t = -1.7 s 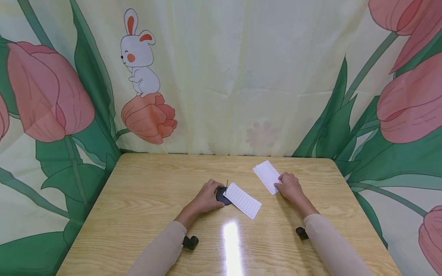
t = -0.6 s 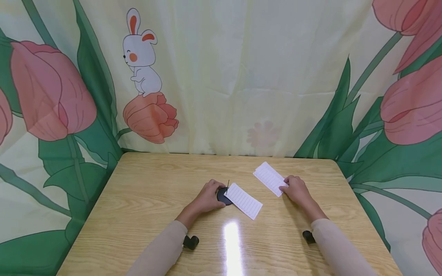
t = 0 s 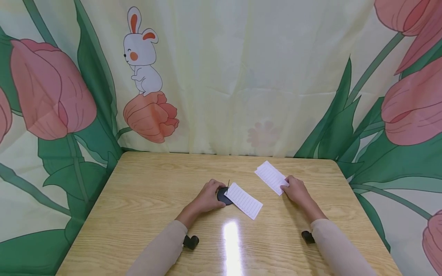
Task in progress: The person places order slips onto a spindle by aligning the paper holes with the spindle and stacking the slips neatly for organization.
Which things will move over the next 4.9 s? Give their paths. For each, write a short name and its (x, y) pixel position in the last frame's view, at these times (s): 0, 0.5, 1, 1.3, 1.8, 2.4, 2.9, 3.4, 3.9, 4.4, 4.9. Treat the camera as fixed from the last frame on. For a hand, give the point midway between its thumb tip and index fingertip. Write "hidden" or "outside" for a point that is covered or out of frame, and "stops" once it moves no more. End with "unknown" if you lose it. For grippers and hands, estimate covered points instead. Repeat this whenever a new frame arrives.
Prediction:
white lined order slip: (272, 178) (273, 177) (277, 177) (279, 177) (279, 174) (275, 169) (268, 167) (260, 165) (254, 165) (251, 171) (251, 178)
left hand: (228, 197) (228, 197) (228, 196) (228, 197) (228, 196) (225, 183) (228, 171) (234, 161) (234, 161) (232, 166) (233, 173)
right hand: (287, 185) (289, 184) (293, 182) (296, 180) (297, 177) (294, 171) (288, 169) (280, 166) (274, 167) (271, 175) (269, 183)

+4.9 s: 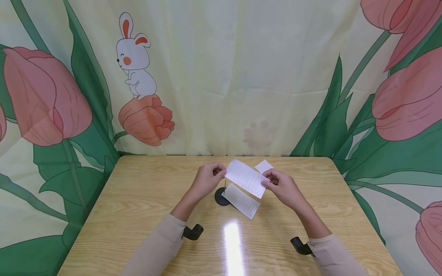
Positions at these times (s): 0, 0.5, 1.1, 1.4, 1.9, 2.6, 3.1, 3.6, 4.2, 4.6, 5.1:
white lined order slip: (247, 178) (247, 180) (247, 182) (246, 182) (246, 183) (246, 185) (245, 187) (244, 192) (242, 196) stops
left hand: (228, 173) (228, 176) (229, 178) (228, 178) (228, 178) (228, 179) (227, 181) (228, 185) (227, 189) stops
right hand: (264, 182) (265, 183) (264, 185) (264, 185) (263, 186) (262, 188) (261, 191) (260, 196) (258, 200) stops

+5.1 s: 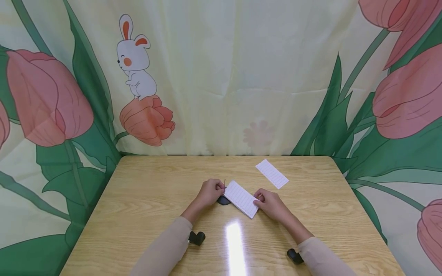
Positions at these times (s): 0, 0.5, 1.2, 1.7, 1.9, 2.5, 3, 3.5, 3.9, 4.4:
right hand: (257, 202) (257, 202) (257, 202) (258, 202) (259, 202) (274, 193) (286, 180) stops

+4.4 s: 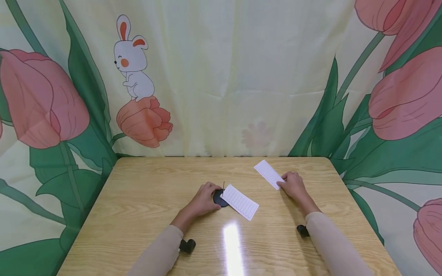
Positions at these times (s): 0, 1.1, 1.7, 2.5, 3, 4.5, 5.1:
white lined order slip: (270, 175) (271, 175) (273, 174) (274, 173) (271, 171) (252, 169) (249, 169)
left hand: (223, 199) (223, 199) (224, 199) (224, 198) (223, 195) (230, 166) (230, 167)
right hand: (284, 182) (284, 180) (287, 179) (290, 178) (288, 173) (271, 172) (268, 173)

